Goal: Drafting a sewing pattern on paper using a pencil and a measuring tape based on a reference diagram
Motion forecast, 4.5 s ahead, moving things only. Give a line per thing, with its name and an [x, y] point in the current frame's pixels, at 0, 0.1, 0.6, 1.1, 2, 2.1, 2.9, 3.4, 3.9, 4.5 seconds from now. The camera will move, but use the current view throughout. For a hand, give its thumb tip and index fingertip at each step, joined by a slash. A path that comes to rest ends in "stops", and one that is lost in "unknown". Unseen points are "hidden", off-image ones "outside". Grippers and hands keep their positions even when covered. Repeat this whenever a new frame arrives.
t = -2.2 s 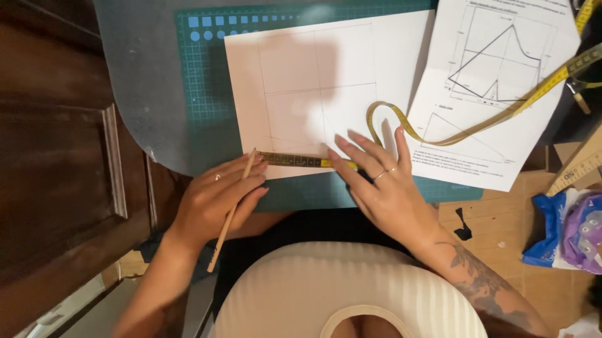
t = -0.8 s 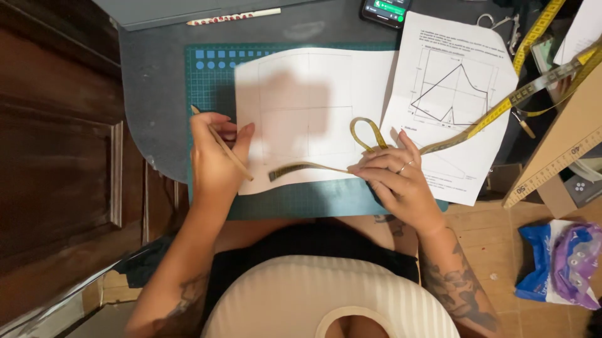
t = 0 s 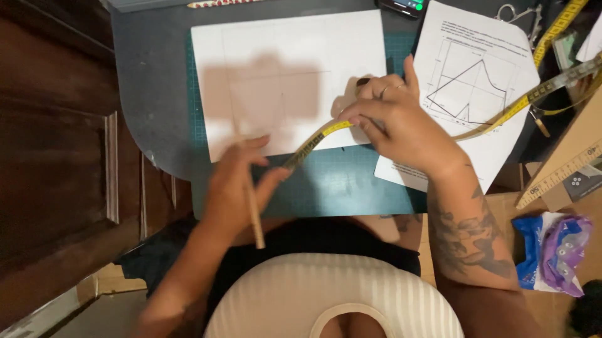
plain wooden pencil: [248, 186] [268, 181] [256, 180] [288, 179] [291, 172] [287, 172] [279, 166] [280, 163] stops
yellow measuring tape: [346, 122] [351, 119] [373, 85] [369, 84] [384, 52] [383, 58] [379, 68] stops
left hand: [287, 172]/[266, 156] [300, 178]/[281, 156] [288, 175]/[266, 168] [308, 170]/[289, 171] [318, 175]/[294, 157] [317, 175]/[292, 157] [313, 167]/[289, 155] [312, 166]/[288, 158] [310, 163]/[286, 157] [310, 160]/[285, 158]
right hand: [356, 120]/[338, 116] [359, 118]/[341, 113] [379, 78]/[365, 82] [372, 73]/[356, 68] [320, 158]/[310, 125] [315, 170]/[307, 128] [303, 170]/[304, 125] [307, 171]/[306, 124] [303, 170]/[304, 124] [350, 127]/[329, 96]

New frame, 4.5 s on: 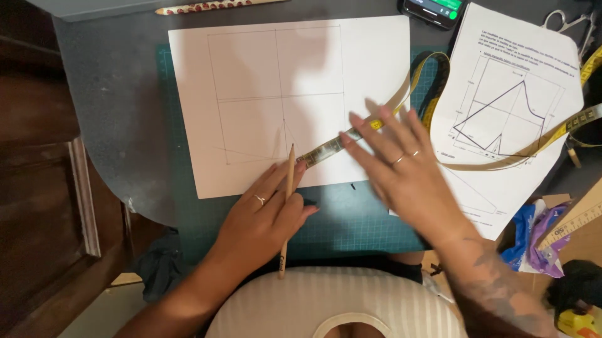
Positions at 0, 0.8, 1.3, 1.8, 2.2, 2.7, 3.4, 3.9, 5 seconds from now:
yellow measuring tape: [399, 105] [376, 130] [409, 117] [402, 125] stops
right hand: [364, 163]/[342, 136] [384, 138]/[367, 130] [355, 154]/[342, 136] [347, 172]/[341, 146] [313, 208]/[311, 164] [313, 205]/[312, 164] [314, 205]/[311, 164] [337, 191]/[339, 150] [342, 181]/[344, 150]

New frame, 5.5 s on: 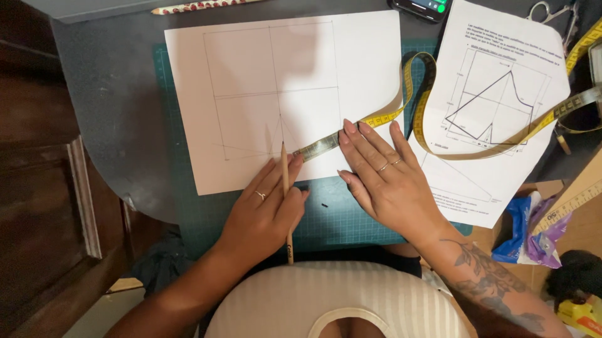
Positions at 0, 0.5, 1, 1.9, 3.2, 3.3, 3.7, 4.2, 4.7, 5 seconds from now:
plain wooden pencil: [287, 202] [286, 203] [286, 202] [282, 103] [327, 102] [329, 102] [280, 65] [291, 74] [317, 101] [316, 96]
left hand: [309, 193]/[293, 197] [307, 193]/[292, 198] [308, 193]/[296, 192] [333, 113]/[331, 116] [351, 124]/[345, 121] [351, 124]/[347, 122] [327, 90]/[328, 92] [332, 101]/[334, 103] [345, 115]/[341, 116] [348, 116]/[340, 121]
right hand: [341, 171]/[341, 137] [342, 166]/[337, 139] [335, 181]/[315, 149] [360, 186]/[306, 156] [351, 182]/[308, 155] [345, 181]/[309, 156] [346, 182]/[306, 154] [341, 183]/[304, 155] [335, 185]/[308, 154] [335, 188]/[308, 155]

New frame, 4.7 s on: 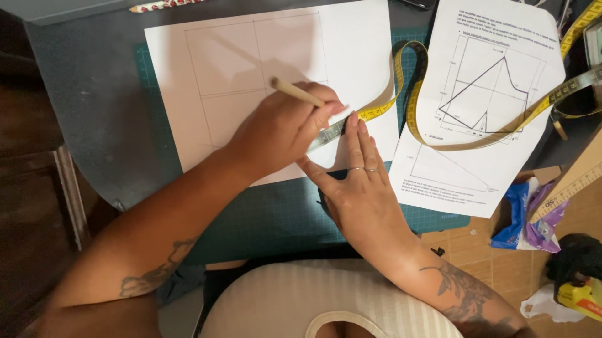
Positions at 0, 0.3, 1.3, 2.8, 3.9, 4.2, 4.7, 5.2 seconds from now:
plain wooden pencil: [305, 97] [304, 92] [286, 75] [277, 116] [337, 103] [336, 104] [342, 103] [342, 102]
left hand: [334, 110]/[330, 112] [337, 112]/[330, 116] [325, 95]/[324, 96] [296, 136]/[283, 145] [351, 120]/[351, 112] [352, 123]/[352, 114] [354, 119]/[346, 112] [355, 121]/[339, 111]
right hand: [328, 182]/[299, 152] [328, 184]/[299, 153] [329, 181]/[296, 151] [351, 175]/[292, 154] [322, 182]/[298, 157] [317, 183]/[301, 156] stops

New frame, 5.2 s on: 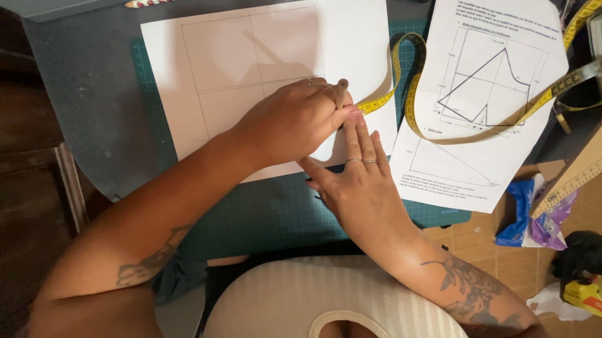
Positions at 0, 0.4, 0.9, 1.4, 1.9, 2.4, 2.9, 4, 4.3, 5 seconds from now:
plain wooden pencil: [340, 97] [332, 104] [347, 104] [343, 115] [330, 122] [289, 84] [286, 107] [236, 93] [237, 93] [145, 82]
yellow measuring tape: [388, 98] [389, 97] [388, 99] [389, 98] [389, 98] [390, 98] [387, 95] [386, 89] [386, 88] [388, 82]
left hand: [353, 116]/[337, 106] [342, 127]/[339, 97] [349, 129]/[327, 120] [330, 138]/[299, 140] [321, 144]/[298, 143] [305, 118]/[290, 130] [299, 135]/[294, 141] [278, 116]/[280, 142] [279, 118]/[280, 142] [201, 24]/outside
right hand: [314, 179]/[298, 151] [315, 179]/[297, 148] [314, 179]/[299, 152] [316, 180]/[298, 149] [316, 180]/[297, 146] [308, 183]/[290, 149] [310, 184]/[288, 149] [318, 187]/[307, 159] stops

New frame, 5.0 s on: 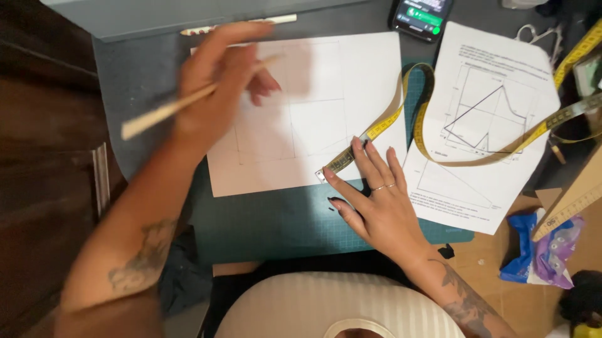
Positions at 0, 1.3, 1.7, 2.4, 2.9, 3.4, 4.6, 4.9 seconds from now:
plain wooden pencil: [199, 96] [202, 185] [226, 180] [259, 120] [220, 186] [252, 220] [252, 219] [256, 210]
yellow measuring tape: [399, 109] [393, 95] [393, 95] [393, 95] [393, 95] [393, 95] [325, 135] [325, 127]
white drafting sheet with pencil grid: [303, 113] [303, 113] [303, 113] [312, 132] [305, 133] [280, 146] [283, 155] [283, 155]
left hand: [252, 52]/[269, 31] [226, 163]/[194, 143] [240, 161]/[213, 150] [289, 89]/[273, 80] [244, 153]/[230, 146] [280, 204]/[261, 181] [280, 202]/[265, 176] [289, 179]/[283, 163]
right hand: [331, 200]/[325, 173] [454, 252]/[458, 240] [451, 258]/[447, 247] [396, 121]/[395, 94] [335, 69]/[343, 55] [324, 100]/[334, 80] [324, 143]/[322, 131] [330, 165]/[324, 152]

